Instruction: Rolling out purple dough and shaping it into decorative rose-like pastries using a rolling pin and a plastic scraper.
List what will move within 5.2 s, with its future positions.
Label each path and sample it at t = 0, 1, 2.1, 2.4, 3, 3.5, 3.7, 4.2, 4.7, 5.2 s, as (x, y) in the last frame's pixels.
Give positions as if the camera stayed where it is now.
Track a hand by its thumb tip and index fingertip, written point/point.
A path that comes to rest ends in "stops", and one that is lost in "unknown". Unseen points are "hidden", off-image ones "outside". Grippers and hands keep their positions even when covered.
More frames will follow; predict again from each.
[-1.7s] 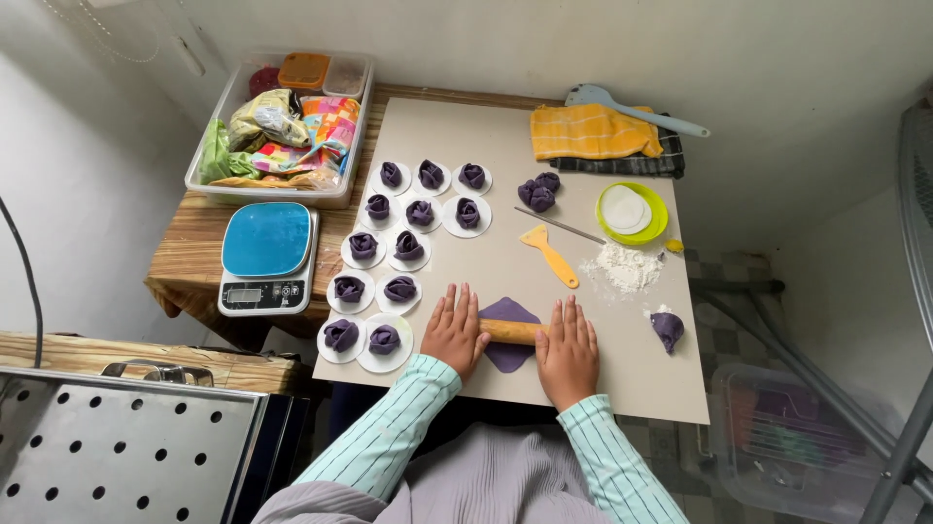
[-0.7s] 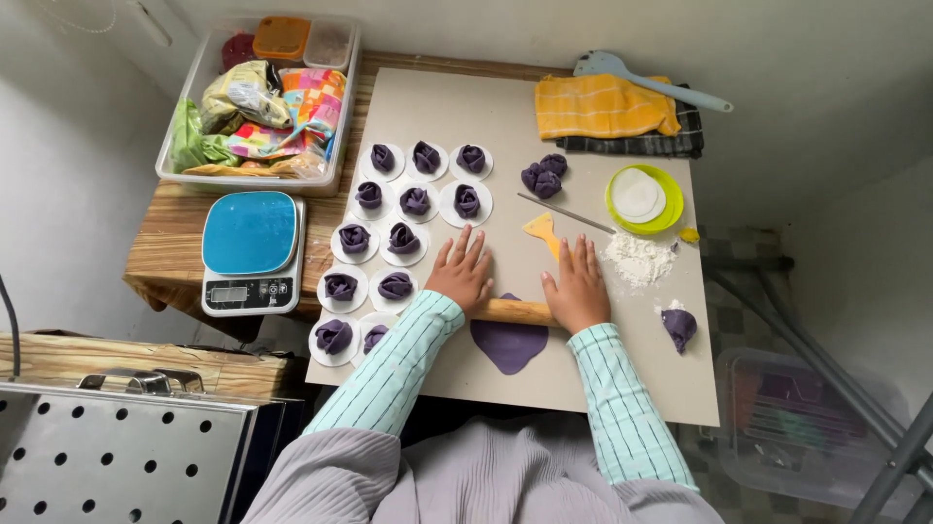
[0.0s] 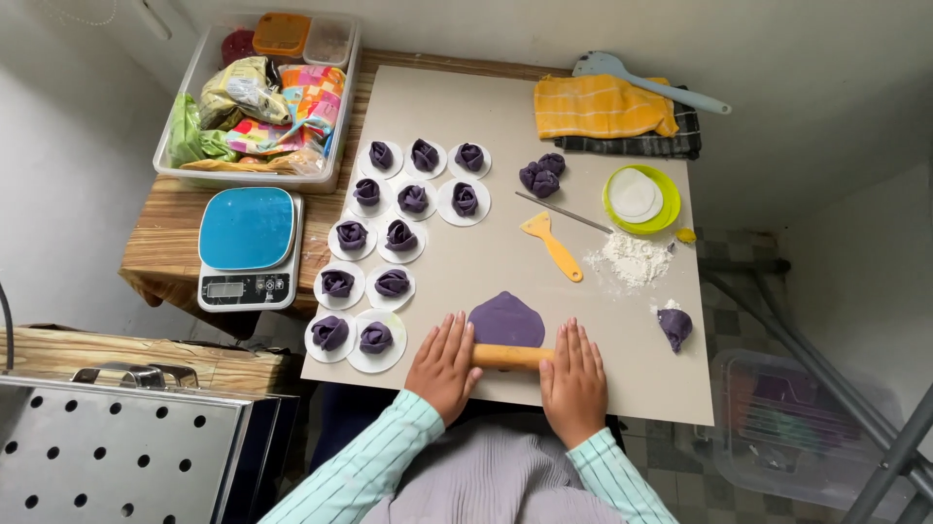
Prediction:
wooden rolling pin: (512, 357) (511, 370) (510, 356) (510, 334) (511, 312) (510, 349) (509, 349) (511, 303) (510, 330) (510, 323)
left hand: (479, 366)/(471, 325) (479, 397)/(466, 347) (482, 369)/(467, 325) (492, 316)/(474, 282) (494, 277)/(473, 248) (484, 356)/(473, 312) (483, 366)/(472, 321) (497, 265)/(475, 234) (492, 325)/(474, 285) (487, 320)/(469, 282)
right hand: (545, 363)/(561, 327) (536, 389)/(562, 355) (538, 367)/(558, 334) (542, 316)/(559, 289) (536, 275)/(562, 248) (535, 356)/(557, 321) (537, 352)/(556, 317) (541, 262)/(564, 236) (537, 324)/(551, 289) (551, 318)/(568, 289)

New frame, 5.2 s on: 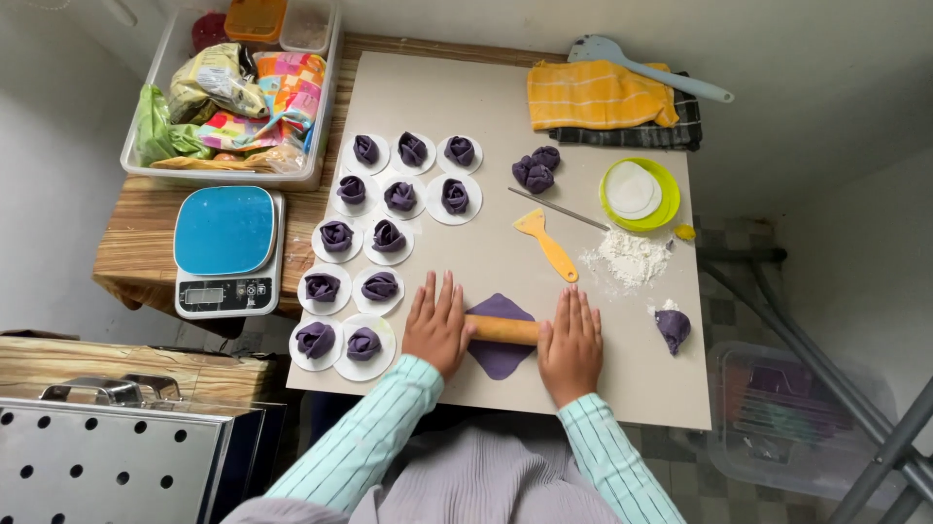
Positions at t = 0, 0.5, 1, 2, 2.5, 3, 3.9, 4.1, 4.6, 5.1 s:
wooden rolling pin: (503, 329) (507, 300) (505, 340) (507, 311) (506, 327) (507, 302) (507, 350) (512, 322) (506, 356) (507, 304)
left hand: (478, 326)/(460, 286) (483, 264)/(458, 232) (471, 346)/(452, 301) (480, 293)/(459, 254) (476, 325)/(458, 284) (482, 272)/(460, 241) (473, 375)/(457, 325) (483, 315)/(461, 278) (470, 393)/(457, 341) (482, 283)/(462, 253)
right hand: (545, 323)/(563, 292) (544, 268)/(569, 237) (542, 347)/(562, 312) (544, 290)/(569, 259) (546, 324)/(569, 293) (547, 277)/(575, 240) (539, 380)/(559, 339) (545, 321)/(560, 290) (538, 396)/(557, 355) (545, 287)/(567, 259)

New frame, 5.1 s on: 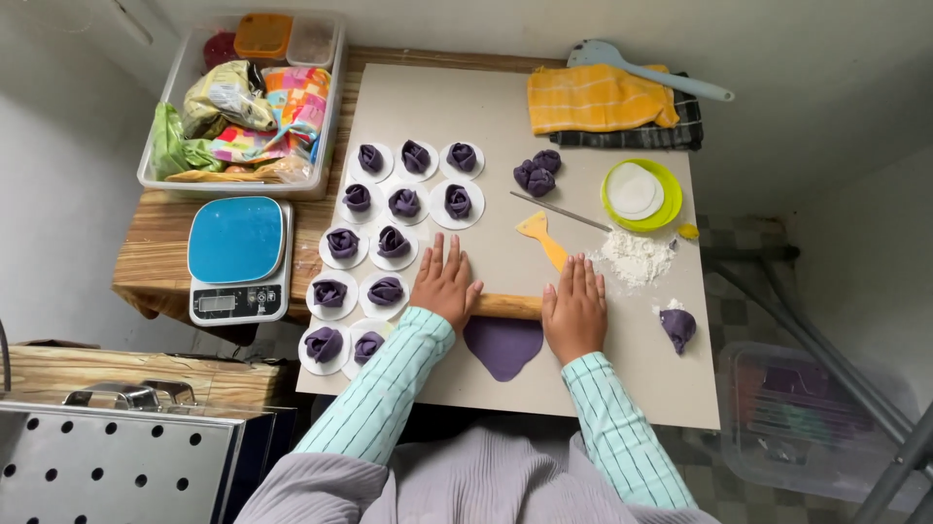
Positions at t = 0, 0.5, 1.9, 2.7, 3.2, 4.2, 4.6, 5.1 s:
wooden rolling pin: (510, 306) (515, 336) (517, 340) (517, 350) (519, 353) (518, 394) (579, 359) (623, 335)
left hand: (485, 286)/(466, 257) (476, 351)/(464, 309) (476, 342)/(470, 313) (479, 353)/(468, 311) (481, 343)/(468, 302) (480, 427)/(463, 372) (493, 368)/(484, 328) (534, 391)/(541, 346)
right hand: (547, 289)/(568, 261) (544, 362)/(570, 325) (556, 366)/(566, 329) (566, 356)/(569, 327) (563, 357)/(575, 325) (551, 408)/(564, 380) (608, 405)/(631, 390) (628, 385)/(655, 386)

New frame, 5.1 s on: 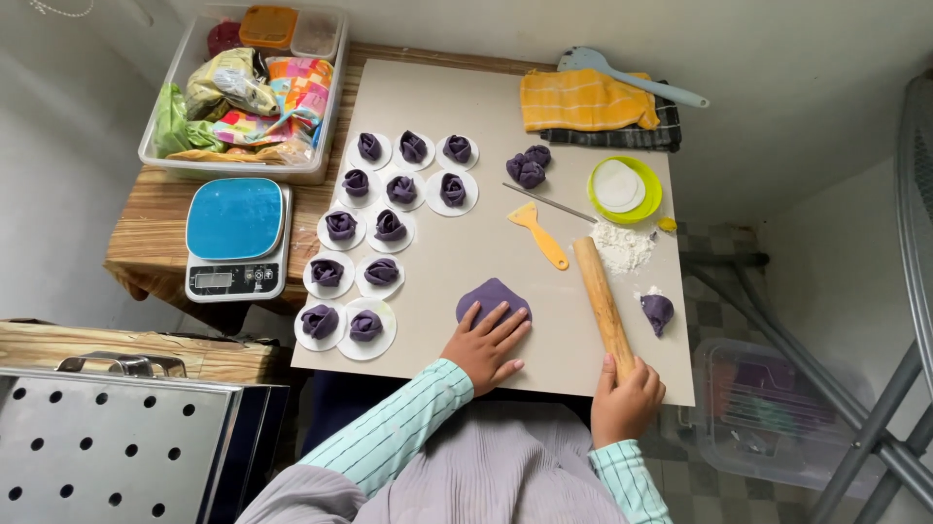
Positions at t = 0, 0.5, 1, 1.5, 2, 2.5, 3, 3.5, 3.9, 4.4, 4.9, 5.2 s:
orange plastic scraper: (539, 236) (539, 236) (539, 236) (535, 232) (533, 254) (571, 352) (552, 350) (546, 341) (544, 333) (540, 328) stops
left hand: (521, 364)/(529, 322) (517, 366)/(529, 331) (471, 360)/(461, 316) stops
right hand: (610, 359)/(634, 360) (552, 347)/(580, 320) (491, 293)/(488, 269) (526, 261)/(540, 237) (538, 274)/(544, 259) (581, 368)/(579, 348) (559, 366)/(561, 349) (552, 355)/(550, 336) (550, 346)/(546, 330) (545, 339)/(541, 326) (540, 335)/(535, 320) (534, 333)/(533, 317)

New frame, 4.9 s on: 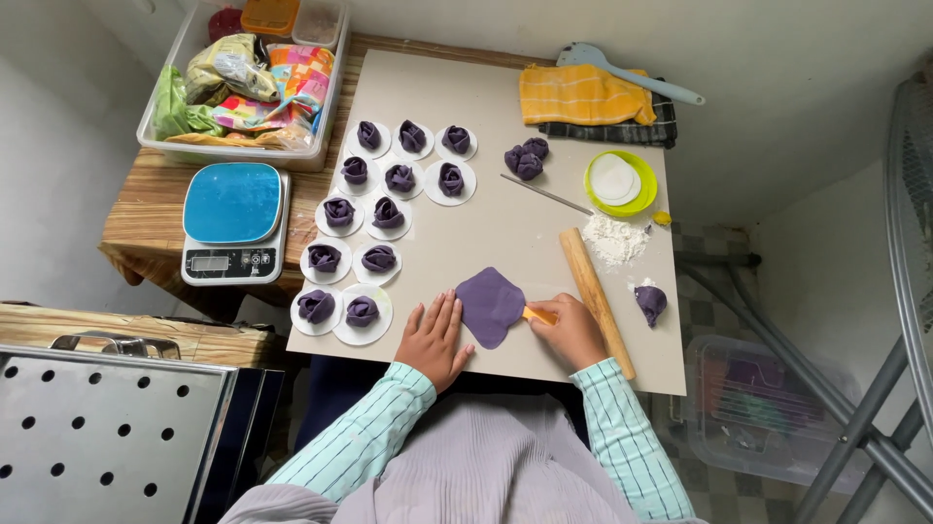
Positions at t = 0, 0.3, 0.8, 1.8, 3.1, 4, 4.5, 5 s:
orange plastic scraper: (534, 313) (532, 312) (529, 313) (522, 278) (503, 256) (500, 264) (505, 240) (513, 241)
left hand: (473, 347)/(460, 302) (473, 347)/(460, 302) (477, 310)/(465, 279) (470, 290)/(467, 263) (463, 288)/(462, 261) (469, 292)/(465, 283) (470, 291)/(464, 290) (466, 294)/(465, 294)
right hand: (535, 323)/(530, 308) (529, 321)/(528, 305) (526, 321)/(527, 306) (523, 290)/(521, 281) (507, 265)/(501, 258) (507, 273)/(499, 268) (509, 248)/(504, 241) (473, 299)/(471, 286)

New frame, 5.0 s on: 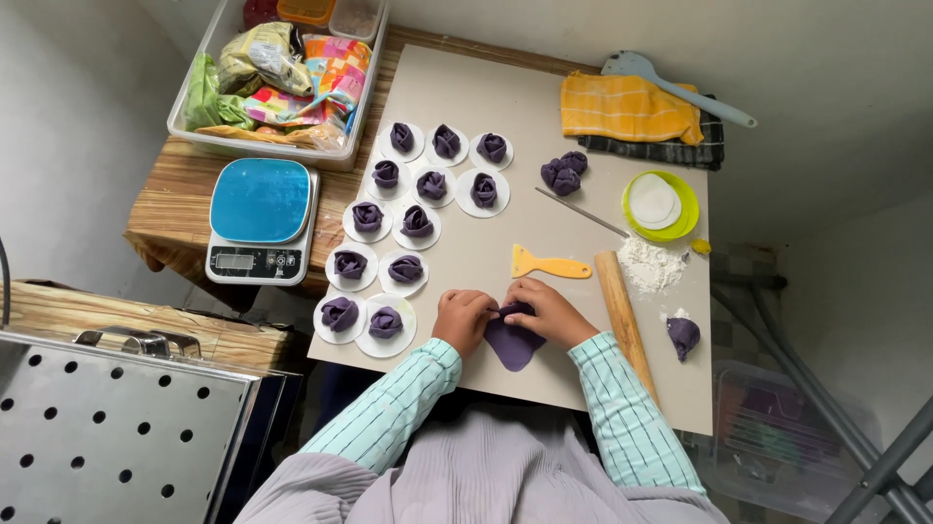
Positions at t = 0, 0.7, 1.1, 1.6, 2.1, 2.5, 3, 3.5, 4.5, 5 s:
flat purple dough sheet: (515, 336) (519, 346) (524, 364) (524, 383) (529, 357) (525, 342) (526, 324) (512, 308) (530, 304) (578, 320)
left hand: (495, 311)/(494, 311) (507, 355)/(502, 356) (490, 347)/(499, 345) (507, 355)/(507, 359) (519, 363)/(512, 333) (511, 351)/(503, 324) (517, 335)/(507, 302) (497, 300)/(492, 284) (519, 293)/(521, 272) (571, 308)/(576, 288)
right hand: (504, 320)/(503, 306) (520, 371)/(508, 364) (527, 396)/(520, 389) (560, 376)/(556, 371) (573, 331)/(571, 330) (543, 334)/(554, 320) (545, 326)/(559, 308) (536, 330)/(547, 300) (496, 332)/(516, 305) (521, 349)/(522, 349)

